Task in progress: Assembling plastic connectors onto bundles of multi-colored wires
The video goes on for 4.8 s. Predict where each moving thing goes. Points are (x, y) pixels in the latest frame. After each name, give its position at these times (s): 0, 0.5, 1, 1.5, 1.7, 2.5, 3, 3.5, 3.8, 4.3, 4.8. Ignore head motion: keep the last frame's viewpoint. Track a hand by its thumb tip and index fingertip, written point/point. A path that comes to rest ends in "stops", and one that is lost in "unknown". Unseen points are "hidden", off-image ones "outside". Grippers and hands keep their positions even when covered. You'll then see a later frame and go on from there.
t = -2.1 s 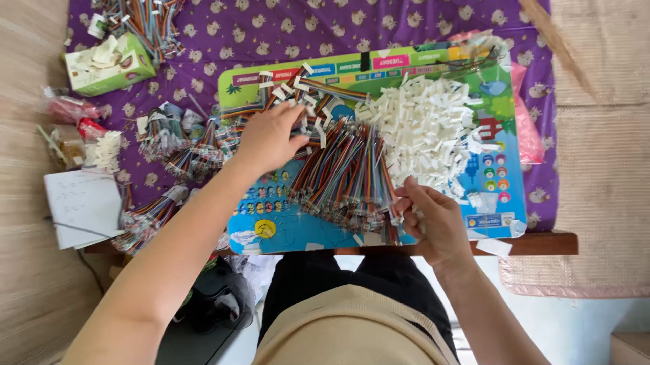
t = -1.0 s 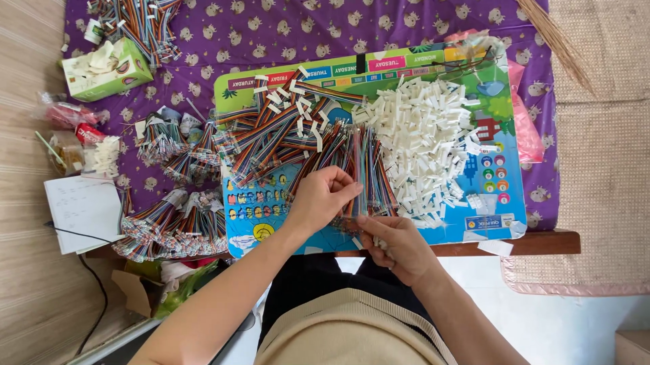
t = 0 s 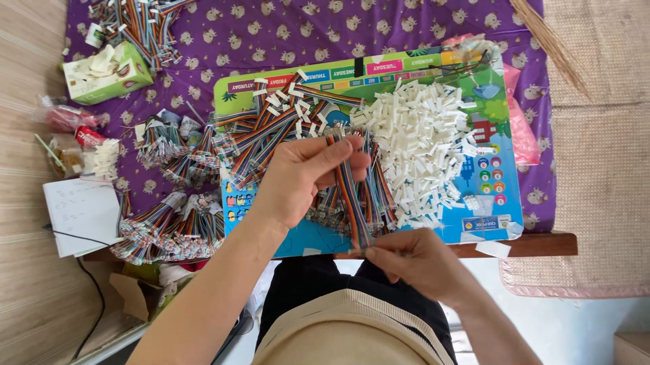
multi-colored ribbon wire: (348, 193) (351, 250) (343, 253) (340, 228) (339, 238) (328, 246) (315, 249) (313, 250) (315, 247) (309, 246) (309, 249)
handful of white plastic connectors: hidden hidden hidden (412, 231) (408, 234) (410, 234) (416, 256) (418, 262) (416, 264) (411, 246) (409, 252)
white plastic connector: hidden hidden hidden hidden hidden (380, 230) (377, 235) (377, 237) (376, 235) (373, 241) (372, 243)
left hand: (348, 149)/(356, 155) (386, 227)/(390, 228) (391, 230)/(394, 237) (368, 216)/(375, 214) (376, 238)/(382, 233) (371, 240)/(375, 240) (364, 247)/(364, 250) (363, 250)/(362, 254) (363, 247)/(366, 247) (357, 250)/(362, 251) (360, 252)/(352, 261)
right hand: (368, 254)/(356, 259) (382, 202)/(378, 208) (379, 196)/(371, 202) (412, 210)/(397, 200) (395, 214)/(378, 196) (379, 236)/(370, 220) (383, 242)/(373, 225) (385, 245)/(375, 226) (384, 242)/(374, 223) (381, 250)/(372, 233) (381, 247)/(374, 235)

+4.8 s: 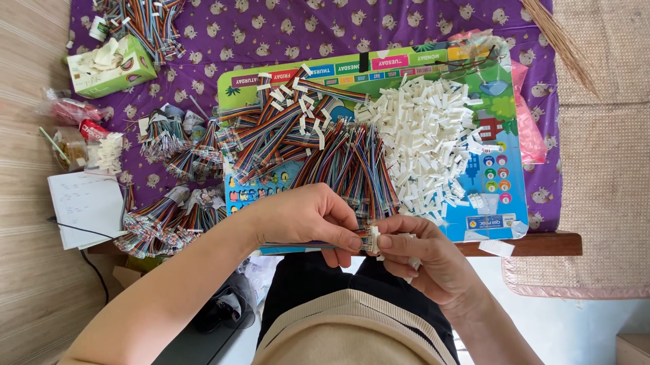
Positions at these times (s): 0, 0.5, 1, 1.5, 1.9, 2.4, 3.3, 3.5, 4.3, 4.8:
multi-colored ribbon wire: (310, 244) (314, 241) (315, 241) (332, 234) (334, 233) (341, 220) hidden hidden hidden hidden
multi-colored ribbon wire: hidden hidden hidden hidden hidden hidden (378, 189) (384, 202) (370, 196) (364, 259)
handful of white plastic connectors: (410, 248) (410, 236) (411, 236) (407, 238) (406, 238) (401, 231) (416, 259) (420, 265) hidden hidden
white plastic connector: (373, 239) (373, 237) (370, 233) (372, 225) (370, 229) (368, 218) hidden hidden hidden hidden
left hand: (361, 248)/(353, 256) (363, 243)/(353, 252) (361, 242)/(352, 252) (366, 232)/(354, 244) (360, 231)/(344, 253) (357, 224)/(335, 233) (378, 212)/(379, 216) (374, 197)/(385, 205) (376, 174)/(387, 179) (405, 230)/(400, 236)
right hand: (382, 243)/(375, 231) (378, 243)/(375, 232) (373, 240)/(373, 233) (370, 231)/(373, 226) (370, 235)/(370, 229) (368, 224)/(367, 221) (384, 222)/(385, 231) (397, 242)/(393, 248) (379, 253)/(370, 260) (385, 201)/(382, 204)

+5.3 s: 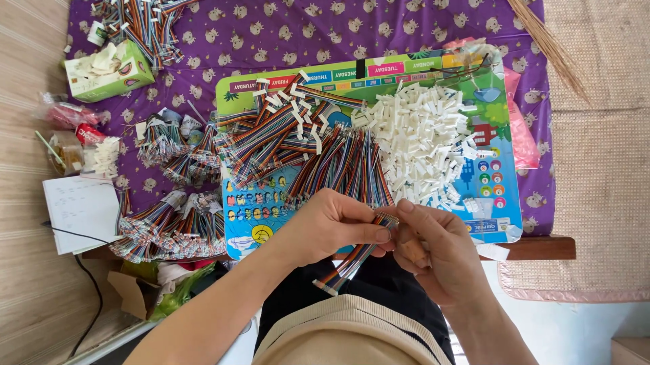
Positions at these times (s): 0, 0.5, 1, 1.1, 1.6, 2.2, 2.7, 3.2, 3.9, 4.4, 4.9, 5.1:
multi-colored ribbon wire: (354, 258) (352, 259) (351, 241) (346, 238) (348, 247) (330, 244) (326, 242) (327, 241) (338, 229) (338, 234) (346, 216) (273, 171)
handful of white plastic connectors: hidden hidden (418, 242) (412, 231) (410, 241) (427, 242) (431, 244) (426, 232) (416, 228) (408, 239) (407, 227) (411, 209)
white plastic connector: hidden hidden hidden hidden (385, 211) (391, 234) (390, 236) (386, 234) (379, 222) (371, 232) (374, 216) (324, 149)
left hand: (388, 236)/(383, 246) (389, 236)/(385, 245) (382, 226)/(382, 237) (376, 221)/(381, 223) (386, 235)/(392, 232) (373, 244)/(379, 245) (373, 245)/(376, 248) (371, 243)/(370, 249) (370, 230)/(366, 242) (360, 236)/(347, 254) (361, 216)/(356, 233) (317, 162)/(314, 171)
right hand: (404, 204)/(377, 212) (399, 205)/(409, 242) (406, 198)/(380, 195) (428, 208)/(390, 190) (392, 208)/(385, 197) (399, 236)/(391, 229) (396, 242)/(386, 224) (392, 242)/(384, 229) (379, 227)/(379, 221) (372, 238)/(372, 232) (373, 222)/(373, 216) (389, 201)/(387, 199)

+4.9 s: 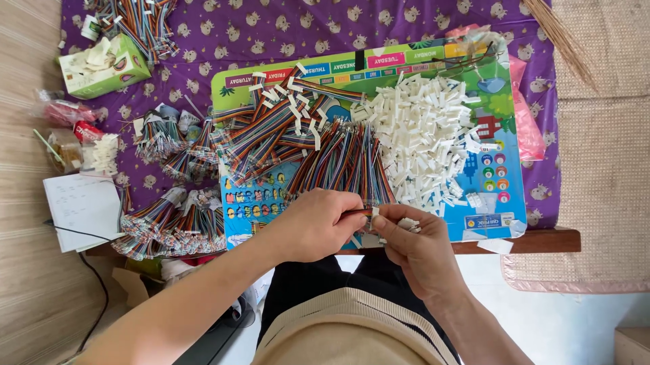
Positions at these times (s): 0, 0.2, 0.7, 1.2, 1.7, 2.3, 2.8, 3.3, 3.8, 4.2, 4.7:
multi-colored ribbon wire: (345, 215) (271, 169) hidden hidden hidden hidden hidden hidden hidden hidden hidden
multi-colored ribbon wire: hidden hidden (356, 171) (363, 163) (350, 166) (350, 180) (345, 175) (349, 191) (364, 171) (356, 180) (349, 206)
handful of white plastic connectors: (408, 225) (413, 207) hidden hidden hidden hidden (406, 238) (406, 241) (407, 244) (403, 245) hidden
white plastic connector: (375, 214) (323, 146) hidden hidden hidden hidden hidden hidden hidden hidden hidden
left hand: (361, 215)/(356, 232) (316, 159)/(313, 168) (352, 182)/(351, 185) (351, 195)/(378, 198) (368, 204)/(380, 192) (348, 156)/(365, 161) (367, 206)/(379, 211) (347, 155)/(359, 159) (382, 219)/(381, 228) (362, 174)/(372, 185) (375, 173)/(381, 186)
right hand: (374, 221)/(373, 214) (389, 199)/(387, 196) (373, 201)/(361, 209) (369, 220)/(363, 220) (370, 219)/(365, 219) (368, 236)/(360, 241) (370, 228)/(372, 246) (366, 246)/(357, 254) (370, 226)/(373, 249) (366, 235)/(364, 251) (390, 208)/(410, 242)

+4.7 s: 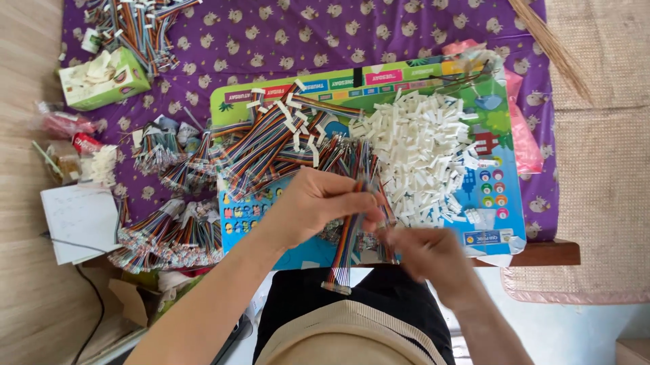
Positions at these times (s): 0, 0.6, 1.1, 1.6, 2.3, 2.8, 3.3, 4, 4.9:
multi-colored ribbon wire: (348, 235) (337, 278) (341, 282) (340, 285) (345, 269) (329, 273) (326, 287) (343, 291) (326, 288)
handful of white plastic connectors: hidden hidden hidden hidden hidden (397, 242) (396, 263) (416, 282) (424, 275)
white plastic connector: hidden hidden hidden hidden hidden hidden (383, 240) (398, 255) (390, 256)
left hand: (375, 202)/(381, 215) (370, 254)/(373, 253) (369, 266)/(374, 263) (374, 265)/(377, 260) (374, 241)/(382, 246) (361, 241)/(370, 245) (364, 270)/(369, 275) (381, 280)/(389, 279) (370, 286)/(374, 288)
right hand: (389, 232)/(410, 267) (365, 215)/(355, 226) (379, 220)/(375, 246) (379, 222)/(375, 256) (376, 206)/(366, 222) (402, 226)/(377, 209) (372, 253)/(360, 232) (389, 265)/(381, 247) (399, 259)/(390, 249)

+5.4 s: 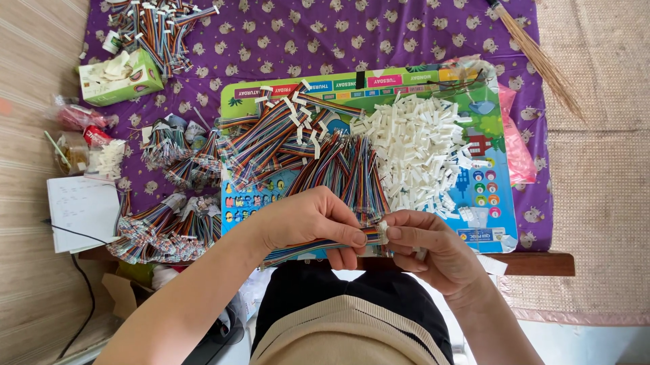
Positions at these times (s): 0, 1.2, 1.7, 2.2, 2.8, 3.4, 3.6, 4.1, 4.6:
multi-colored ribbon wire: (321, 245) (314, 247) (312, 246) (313, 247) (311, 255) (332, 238) (343, 228) (326, 241) (342, 236)
handful of white plastic connectors: (419, 252) (416, 258) (419, 260) hidden hidden (404, 239) (401, 234) (401, 234) hidden
left hand: (364, 244)/(366, 252) (361, 247)/(364, 253) (363, 244)/(366, 248) (362, 245)/(364, 249) (365, 250)/(353, 261) (361, 237)/(349, 252) (366, 231)/(351, 246) (358, 222)/(350, 235) (361, 220)/(356, 235)
right hand: (393, 236)/(383, 226) (385, 238)/(378, 224) (384, 238)/(378, 227) (380, 237)/(377, 229) (376, 243)/(372, 236) (376, 237)/(375, 231) (377, 232)/(377, 229) (377, 237)/(375, 231) (372, 235)/(368, 230)

